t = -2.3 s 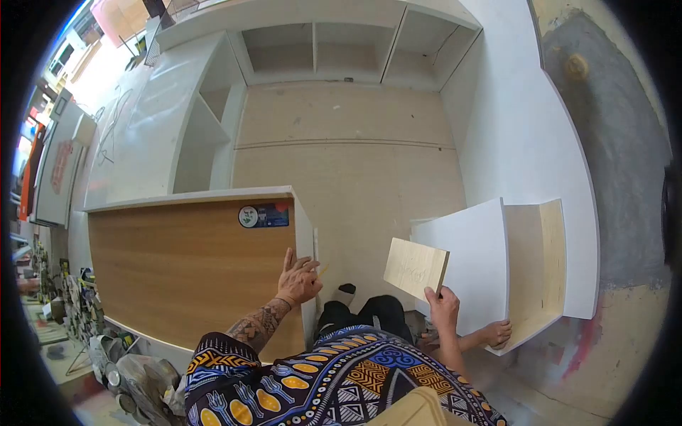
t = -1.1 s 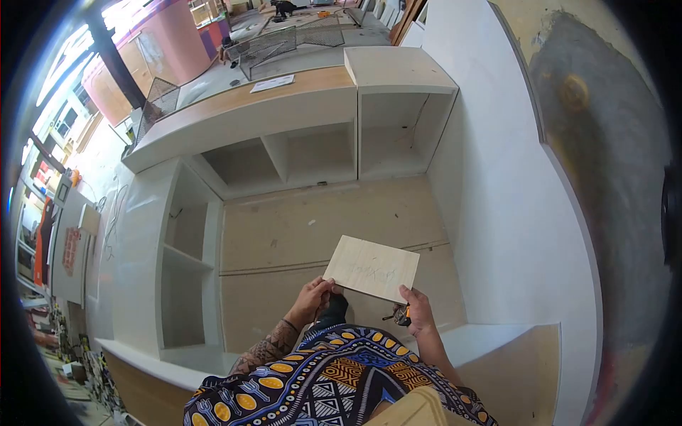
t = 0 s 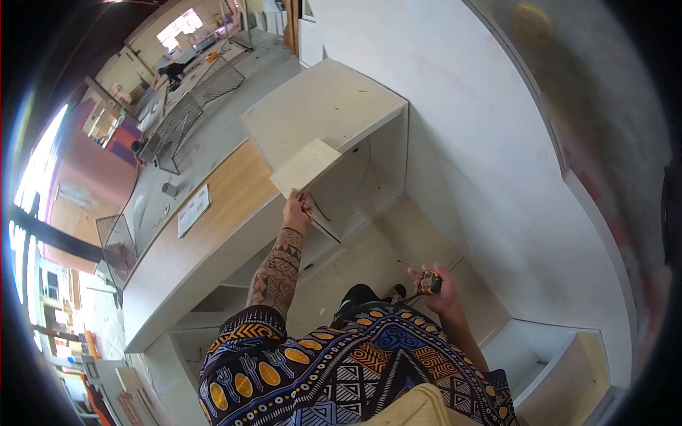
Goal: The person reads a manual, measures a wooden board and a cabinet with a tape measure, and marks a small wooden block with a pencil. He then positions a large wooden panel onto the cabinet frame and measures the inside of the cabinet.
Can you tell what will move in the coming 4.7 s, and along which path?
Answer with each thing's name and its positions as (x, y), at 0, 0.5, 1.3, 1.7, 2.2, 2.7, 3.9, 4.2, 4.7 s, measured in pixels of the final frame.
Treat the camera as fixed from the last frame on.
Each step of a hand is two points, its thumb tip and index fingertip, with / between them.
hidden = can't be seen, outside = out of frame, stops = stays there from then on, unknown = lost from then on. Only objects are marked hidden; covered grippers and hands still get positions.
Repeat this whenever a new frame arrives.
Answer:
small wooden board: (306, 167) (318, 154) hidden hidden hidden hidden hidden hidden hidden
tape measure with yellow blade: (429, 283) (422, 289) outside outside outside (444, 420) (438, 410) (437, 406) (436, 402)
yellow pencil: hidden hidden hidden (535, 346) (548, 331) (549, 326) (550, 330) stops
left hand: (293, 188)/(299, 190) (426, 275)/(422, 282) (545, 335)/(541, 335) (553, 352)/(549, 351) (561, 341)/(557, 341) stops
right hand: (436, 266)/(424, 271) (427, 289)/(431, 284) outside outside outside (448, 421)/(442, 419) (447, 413)/(442, 411) stops

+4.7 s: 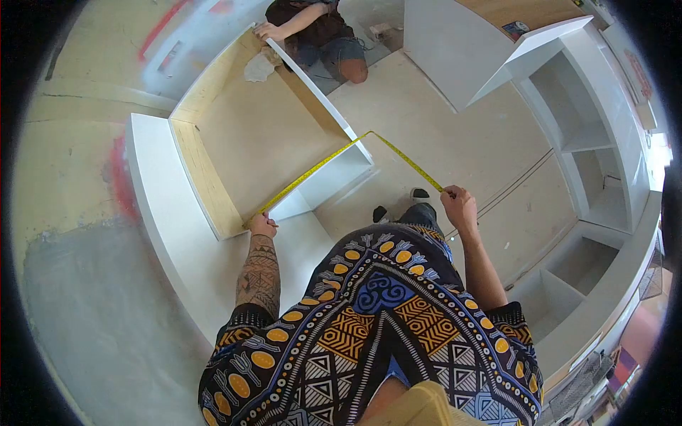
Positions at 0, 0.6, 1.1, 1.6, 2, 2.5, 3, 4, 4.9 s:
tape measure with yellow blade: (449, 194) (448, 192) (455, 185) (457, 177) (475, 203) (404, 208) (364, 239) (337, 263) (336, 264)
yellow pencil: (274, 225) (274, 223) (276, 225) (281, 224) (284, 213) (312, 264) (338, 306) (353, 325) (348, 319)
left hand: (260, 212)/(262, 208) (259, 213)/(260, 208) (258, 211)/(259, 209) (265, 209)/(268, 210) (267, 197)/(269, 198) (300, 180)/(306, 182) (332, 276)/(335, 280) (344, 295)/(347, 298) (339, 290)/(341, 293)
right hand: (446, 195)/(446, 192) (446, 193)/(446, 190) (450, 185)/(451, 183) (453, 176)/(453, 174) (477, 199)/(477, 201) (399, 211)/(405, 207) (357, 236)/(366, 235) (328, 255)/(333, 258) (326, 254)/(332, 258)

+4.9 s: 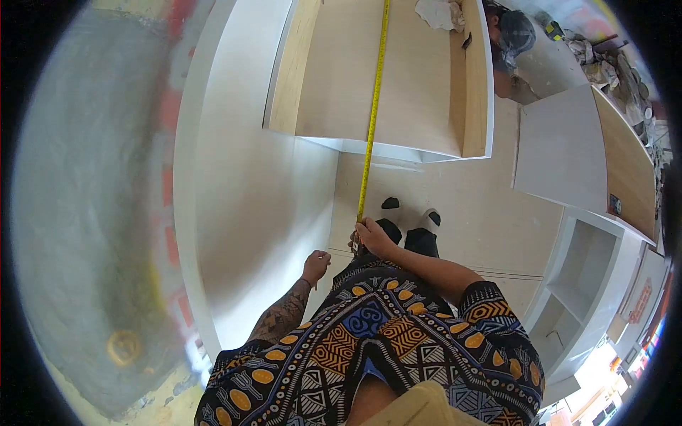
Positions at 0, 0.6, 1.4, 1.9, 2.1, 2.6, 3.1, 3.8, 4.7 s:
left hand: (329, 254)/(327, 256) (331, 248)/(329, 249) (330, 247)/(328, 249) (329, 246)/(328, 246) (329, 247)/(327, 250) (329, 249)/(327, 250) (333, 246)/(331, 248) (371, 153)/(366, 152) (372, 150)/(370, 147)

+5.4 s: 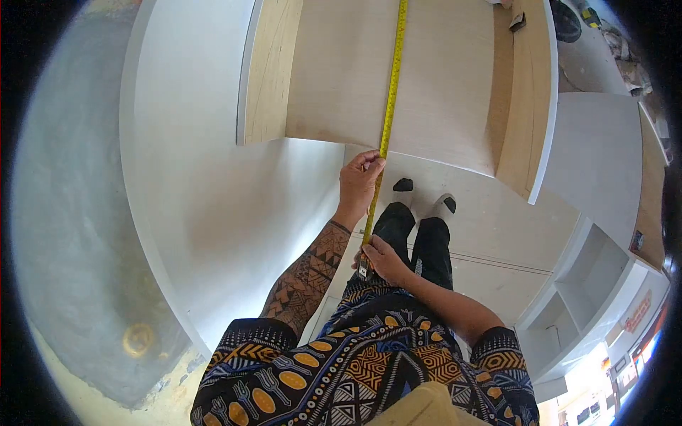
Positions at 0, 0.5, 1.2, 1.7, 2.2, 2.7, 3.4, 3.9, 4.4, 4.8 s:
small wooden board: hidden hidden outside outside outside outside (344, 414) stops
tape measure with yellow blade: (364, 265) (399, 267) (491, 252) (436, 295) (419, 354) (380, 395) (348, 394) (409, 340) (415, 347) (411, 350)
yellow pencil: hidden (365, 228) (395, 330) (403, 362) (384, 392) (369, 411) (359, 419) (356, 418) (351, 423) (358, 419)
left hand: (383, 160)/(383, 156) (383, 176)/(383, 172) (446, 305)/(438, 295) (407, 363)/(406, 358) (377, 409)/(369, 416) (368, 413)/(373, 410) (357, 419)/(358, 418) (356, 418)/(358, 415) (351, 424)/(348, 419) (354, 418)/(353, 416)
right hand: (364, 244)/(360, 250) (395, 249)/(396, 250) (480, 245)/(480, 243) (425, 298)/(429, 292) (404, 358)/(409, 351) (369, 400)/(371, 395) (338, 398)/(334, 392) (400, 344)/(403, 334) (409, 350)/(411, 341) (405, 353)/(407, 344)

